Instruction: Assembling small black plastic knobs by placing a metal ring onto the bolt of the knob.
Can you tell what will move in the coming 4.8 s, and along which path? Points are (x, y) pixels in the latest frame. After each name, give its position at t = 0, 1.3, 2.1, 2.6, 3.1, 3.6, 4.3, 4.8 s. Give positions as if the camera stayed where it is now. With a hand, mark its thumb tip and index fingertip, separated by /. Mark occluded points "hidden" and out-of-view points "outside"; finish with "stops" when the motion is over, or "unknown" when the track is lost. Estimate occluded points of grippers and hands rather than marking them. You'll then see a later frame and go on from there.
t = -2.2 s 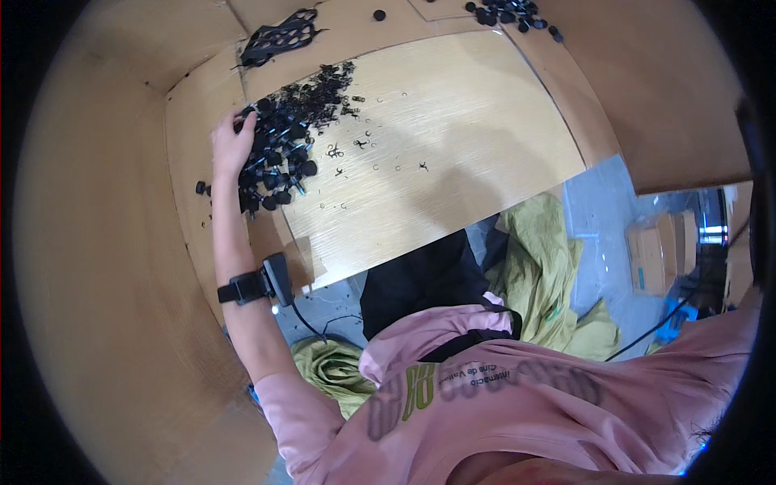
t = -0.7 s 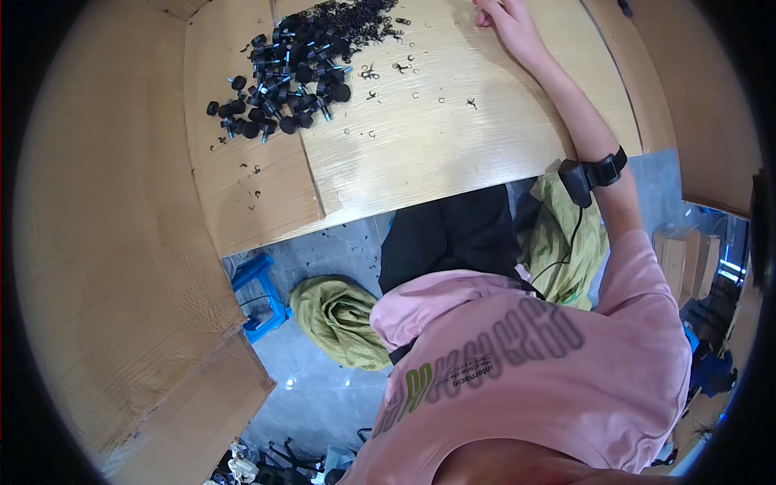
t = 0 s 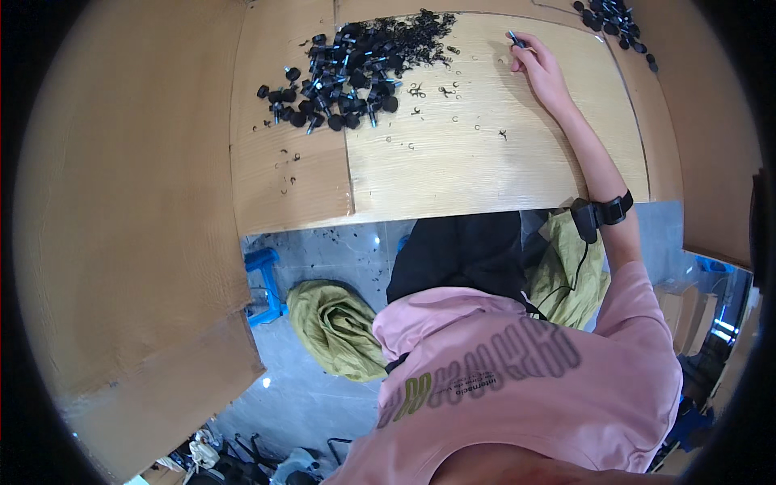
black knob with threaded bolt: (517, 40) outside outside outside outside outside outside outside
left hand: (380, 362)/(382, 351) (319, 64)/(316, 60) outside outside outside outside outside outside
right hand: (515, 51)/(508, 39) outside unknown

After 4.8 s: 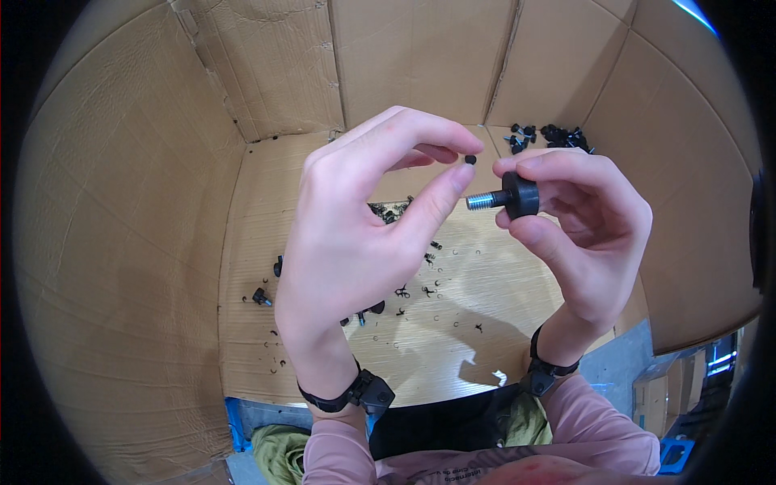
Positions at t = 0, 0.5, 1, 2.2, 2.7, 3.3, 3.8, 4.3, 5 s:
black knob with threaded bolt: (513, 196) (509, 178) (503, 184) (499, 189) (496, 190) (507, 180) (510, 170) (521, 163) (523, 181)
thin black rubber strand: hidden hidden hidden hidden hidden hidden (478, 182) (489, 172) (493, 153)
left hand: (461, 178)/(466, 149) (465, 192)/(464, 150) (474, 199)/(465, 166) (475, 209)/(463, 174) (473, 207)/(460, 179) (479, 199)/(480, 162) (459, 196)/(471, 158) (481, 191)/(481, 152) (477, 165)/(474, 145)
right hand: (516, 221)/(529, 159) (511, 212)/(529, 158) (503, 221)/(518, 165) (502, 222)/(513, 168) (499, 223)/(509, 173) (512, 206)/(526, 144) (512, 197)/(525, 140) (523, 191)/(545, 132) (527, 207)/(541, 145)

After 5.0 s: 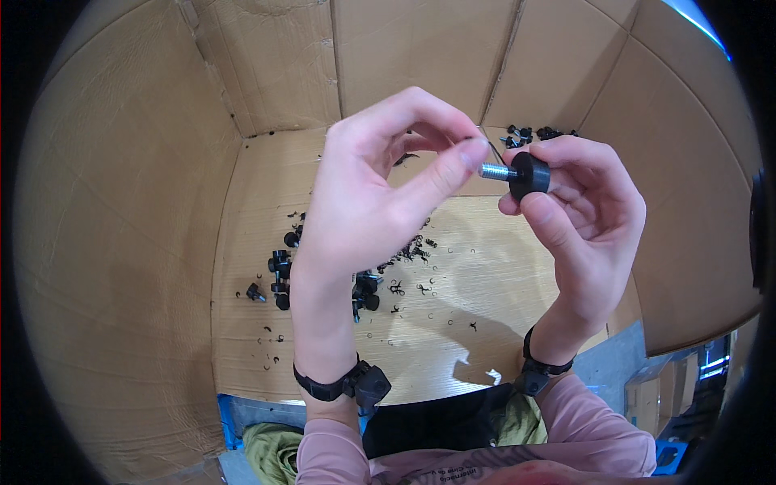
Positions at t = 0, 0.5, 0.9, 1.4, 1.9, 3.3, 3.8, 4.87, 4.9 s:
black knob with threaded bolt: (523, 176) (545, 143) (531, 153) (536, 153) (543, 157) (520, 160) (531, 151) stops
thin black rubber strand: (493, 148) (490, 132) (469, 109) (438, 115) (375, 113) (480, 150) hidden hidden hidden
left hand: (478, 159)/(475, 140) (467, 138)/(475, 119) (414, 81)/(442, 77) (338, 85)/(364, 67) (211, 104)/(228, 79) (483, 177)/(490, 137) (498, 165)/(505, 148) (486, 168)/(488, 150) (486, 171)/(490, 153)
right hand: (526, 201)/(540, 142) (550, 169)/(567, 118) (531, 186)/(558, 130) (533, 178)/(555, 130) (543, 183)/(560, 134) (516, 191)/(538, 137) (516, 179)/(540, 129) (521, 170)/(534, 126) (523, 169)/(535, 125)

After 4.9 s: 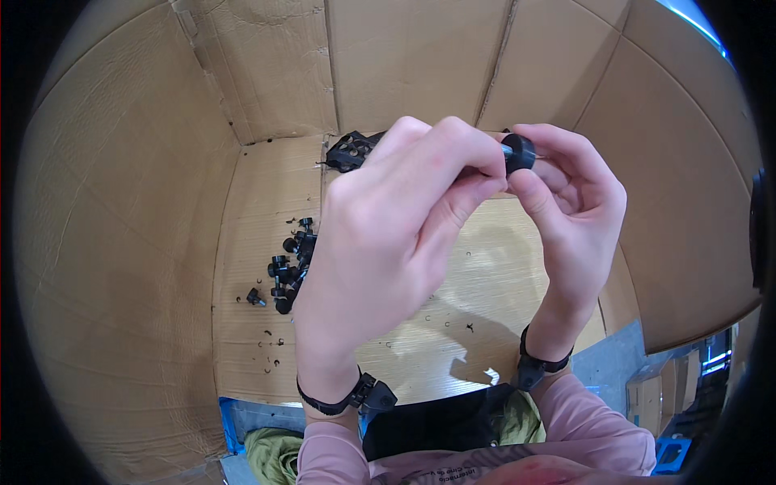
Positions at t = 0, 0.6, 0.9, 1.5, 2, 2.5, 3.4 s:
black knob with threaded bolt: (517, 153) (513, 150) (507, 171) (483, 201) (465, 192) (465, 204) (514, 199)
thin black rubber strand: hidden (491, 142) (470, 152) (453, 159) hidden hidden hidden
left hand: (474, 176)/(477, 158) (453, 160)/(461, 149) (460, 147)/(448, 127) (448, 144)/(443, 126) (350, 103)/(347, 98) (359, 142)/(350, 140) (370, 133)/(355, 132)
right hand: (512, 172)/(524, 129) (538, 151)/(511, 128) (521, 184)/(509, 139) (487, 211)/(492, 167) (478, 204)/(466, 150) (477, 211)/(475, 194) (384, 258)/(389, 242)

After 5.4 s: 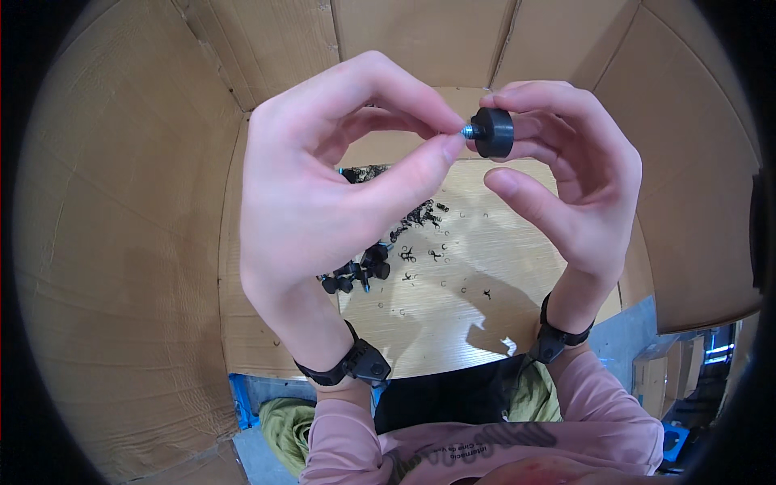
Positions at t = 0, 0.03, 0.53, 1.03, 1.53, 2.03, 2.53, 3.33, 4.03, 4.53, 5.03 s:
black knob with threaded bolt: (489, 132) (490, 133) (495, 139) (491, 145) (490, 147) (493, 145) (493, 144) (497, 148) (499, 147) (498, 142) (506, 139)
left hand: (442, 150)/(445, 116) (442, 151)/(446, 117) (457, 161)/(472, 113) (447, 158)/(467, 118) (454, 163)/(465, 124) (464, 167)/(470, 118) (460, 165)/(470, 118) (460, 168)/(471, 130) (467, 171)/(477, 130) (462, 166)/(476, 126) (477, 168)/(483, 120)
right hand: (497, 184)/(510, 97) (496, 185)/(507, 98) (505, 178)/(516, 105) (501, 179)/(510, 108) (504, 178)/(508, 106) (505, 175)/(511, 105) (506, 171)/(512, 101) (511, 173)/(512, 107) (515, 171)/(516, 105) (512, 167)/(515, 101) (526, 162)/(516, 97)

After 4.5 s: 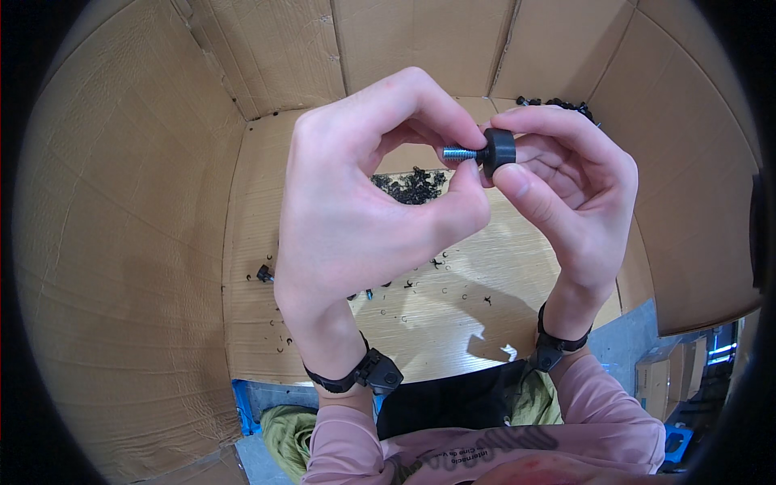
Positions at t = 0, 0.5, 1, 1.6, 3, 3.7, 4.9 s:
black knob with threaded bolt: (491, 153) (498, 150) (502, 145) (509, 161) (519, 152) (511, 161) (516, 151)
left hand: (458, 176)/(470, 139) (472, 177)/(476, 132) (472, 171)/(477, 123) (476, 188)/(479, 134) (486, 177)/(491, 129) (487, 187)/(484, 137) (489, 182)/(493, 123)
right hand: (505, 176)/(507, 114) (518, 170)/(508, 110) (512, 184)/(527, 136) (515, 181)/(547, 176) (531, 182)/(532, 106) (520, 197)/(524, 120) (519, 187)/(530, 111)

